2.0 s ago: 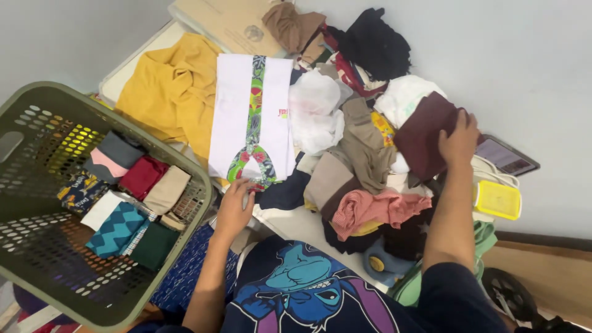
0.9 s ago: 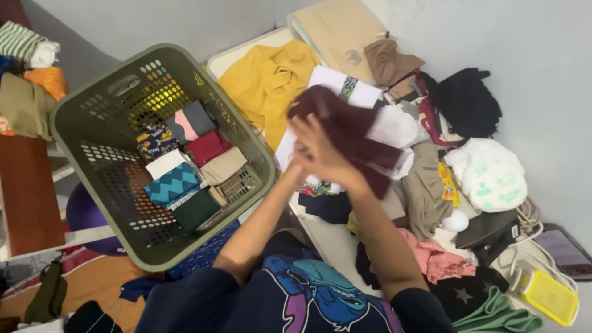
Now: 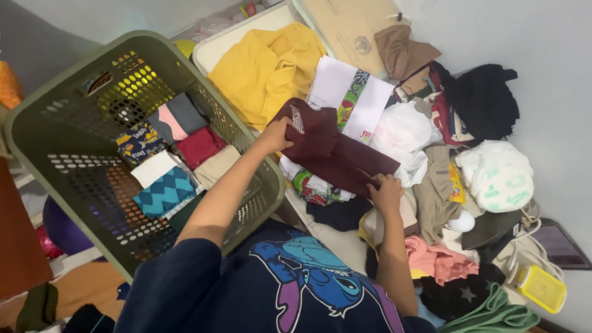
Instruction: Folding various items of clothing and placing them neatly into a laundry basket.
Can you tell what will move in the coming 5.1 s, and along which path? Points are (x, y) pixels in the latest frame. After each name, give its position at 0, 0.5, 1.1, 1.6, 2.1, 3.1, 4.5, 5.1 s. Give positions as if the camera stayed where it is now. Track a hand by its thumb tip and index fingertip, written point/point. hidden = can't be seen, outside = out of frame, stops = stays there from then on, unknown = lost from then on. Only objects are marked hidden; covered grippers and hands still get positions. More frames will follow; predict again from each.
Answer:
maroon shirt with white patterned panel: (335, 151) (341, 154) (369, 108) (387, 58) (316, 118) (292, 137) (284, 165) (283, 167)
left hand: (292, 144)/(290, 123) (287, 135)/(288, 122) (291, 17)/(288, 6) (257, 77)/(261, 71) (231, 148)/(235, 146) (236, 135)/(232, 122) (271, 129)/(263, 132) (270, 131)/(270, 134)
right hand: (368, 185)/(373, 178) (419, 192)/(420, 187) (491, 80)/(492, 73) (478, 132)/(485, 133) (364, 204)/(361, 201) (267, 83)/(270, 70) (279, 126)/(278, 123) (276, 137)/(276, 128)

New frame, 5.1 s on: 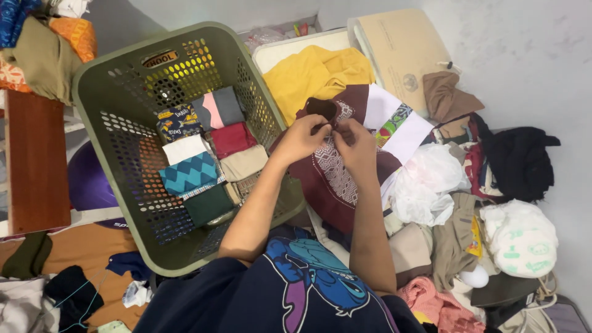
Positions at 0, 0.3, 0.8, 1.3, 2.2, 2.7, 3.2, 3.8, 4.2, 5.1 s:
maroon shirt with white patterned panel: (333, 162) (334, 162) (339, 164) (336, 162) (323, 154) (327, 142) (330, 150) (330, 151) (328, 142) (332, 152)
left hand: (330, 128)/(328, 131) (330, 128)/(331, 127) (339, 140)/(336, 124) (336, 146)/(328, 125) (309, 130)/(309, 118) (333, 155)/(335, 153) (333, 148)/(330, 133) (332, 146)/(329, 129) (337, 141)/(327, 124) (330, 143)/(330, 129)
right hand: (335, 133)/(337, 125) (341, 131)/(343, 124) (356, 126)/(358, 124) (345, 127)/(350, 124) (336, 147)/(339, 147) (328, 150)/(332, 149) (340, 144)/(339, 145) (339, 148)/(342, 147) (338, 147)/(344, 141) (346, 136)/(349, 130)

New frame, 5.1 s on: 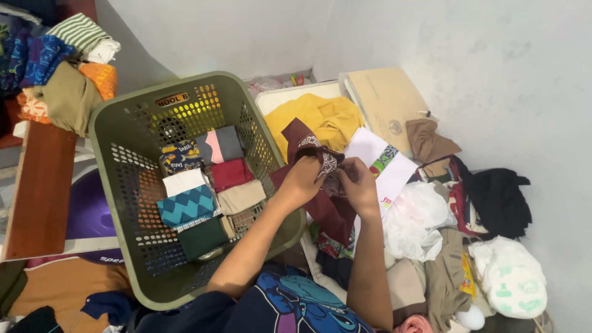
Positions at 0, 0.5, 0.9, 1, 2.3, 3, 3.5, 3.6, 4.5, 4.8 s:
maroon shirt with white patterned panel: (326, 185) (325, 187) (321, 188) (321, 188) (283, 172) (297, 164) (295, 166) (296, 166) (379, 142) (344, 168)
left hand: (324, 176)/(325, 164) (325, 176)/(324, 166) (318, 168)/(311, 155) (315, 169)/(311, 157) (285, 195)/(272, 190) (315, 180)/(320, 169) (316, 187)/(311, 181) (302, 185)/(304, 174) (360, 106)/(360, 96) (330, 193)/(326, 189)
right hand: (338, 171)/(341, 166) (338, 171)/(338, 165) (346, 165)/(345, 162) (348, 164)/(348, 161) (296, 195)/(300, 191) (324, 181)/(325, 180) (324, 188)/(326, 190) (328, 186)/(332, 188) (439, 130)/(444, 133) (342, 190)/(344, 198)

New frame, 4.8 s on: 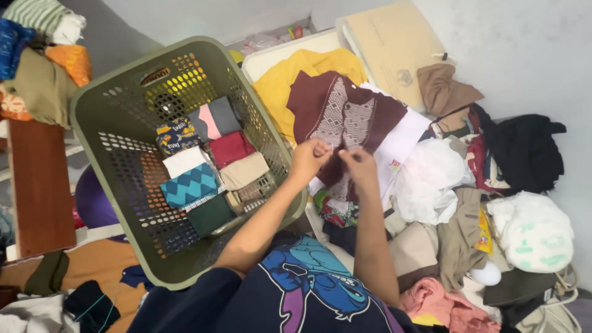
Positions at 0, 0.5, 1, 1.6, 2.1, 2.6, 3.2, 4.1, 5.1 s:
maroon shirt with white patterned panel: (344, 125) (337, 126) (337, 126) (339, 126) (337, 126) (337, 128) (363, 146) (370, 144) (316, 152)
left hand: (331, 153)/(327, 150) (329, 149)/(332, 146) (325, 150)/(327, 146) (331, 150)/(331, 148) (326, 146)/(323, 145) (333, 163)/(331, 162) (312, 128)/(314, 127) (329, 102)/(328, 104) (255, 146)/(263, 145)
right hand: (344, 149)/(347, 157) (334, 152)/(334, 150) (337, 154)/(332, 151) (327, 152)/(332, 153) (328, 152)/(330, 152) (353, 137)/(352, 135) (431, 153)/(430, 151) (374, 162)/(361, 160) (339, 166)/(333, 159)

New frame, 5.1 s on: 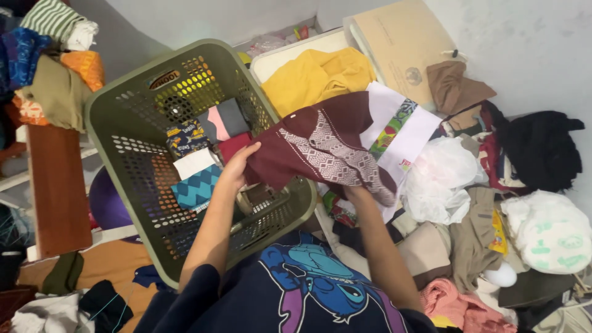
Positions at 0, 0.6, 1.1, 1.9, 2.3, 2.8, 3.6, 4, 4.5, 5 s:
maroon shirt with white patterned panel: (319, 148) (339, 173) (385, 144) (370, 49) (330, 132) (328, 134) (332, 116) (324, 132) (330, 141) (328, 140)
left hand: (257, 142)/(265, 142) (280, 166)/(286, 173) (261, 75)/(276, 83) (237, 37)/(240, 47) (262, 174)/(265, 180) (265, 159)/(259, 164) (275, 125)/(264, 121) (260, 145)/(260, 147) (280, 152)/(278, 143) (295, 168)/(301, 146)
right hand: (342, 163)/(337, 156) (398, 222)/(391, 213) (520, 179)/(546, 154) (517, 93)/(505, 83) (377, 201)/(375, 191) (387, 189)/(385, 185) (384, 157)/(387, 161) (382, 171)/(388, 172) (379, 164)/(392, 161) (379, 171)/(384, 171)

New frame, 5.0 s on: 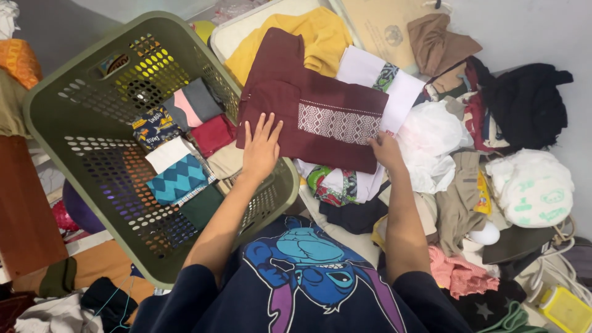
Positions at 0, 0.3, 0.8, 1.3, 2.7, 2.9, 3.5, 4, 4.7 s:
maroon shirt with white patterned panel: (310, 111) (311, 109) (302, 109) (300, 107) (312, 110) (310, 109) (313, 127) stops
left hand: (277, 145)/(281, 121) (278, 145)/(281, 122) (283, 145)/(284, 126) (270, 134)/(261, 112) (271, 65)/(250, 57) (263, 63)/(253, 57) (256, 105)/(254, 100) (258, 116)/(250, 120) (257, 111)/(250, 117)
right hand: (367, 138)/(372, 139) (367, 144)/(379, 150) (268, 89)/(277, 80) (272, 101)/(270, 92) (366, 99)/(375, 74) (365, 97)/(370, 78) (373, 142)/(375, 134) (352, 139)/(354, 128) (293, 99)/(297, 103)

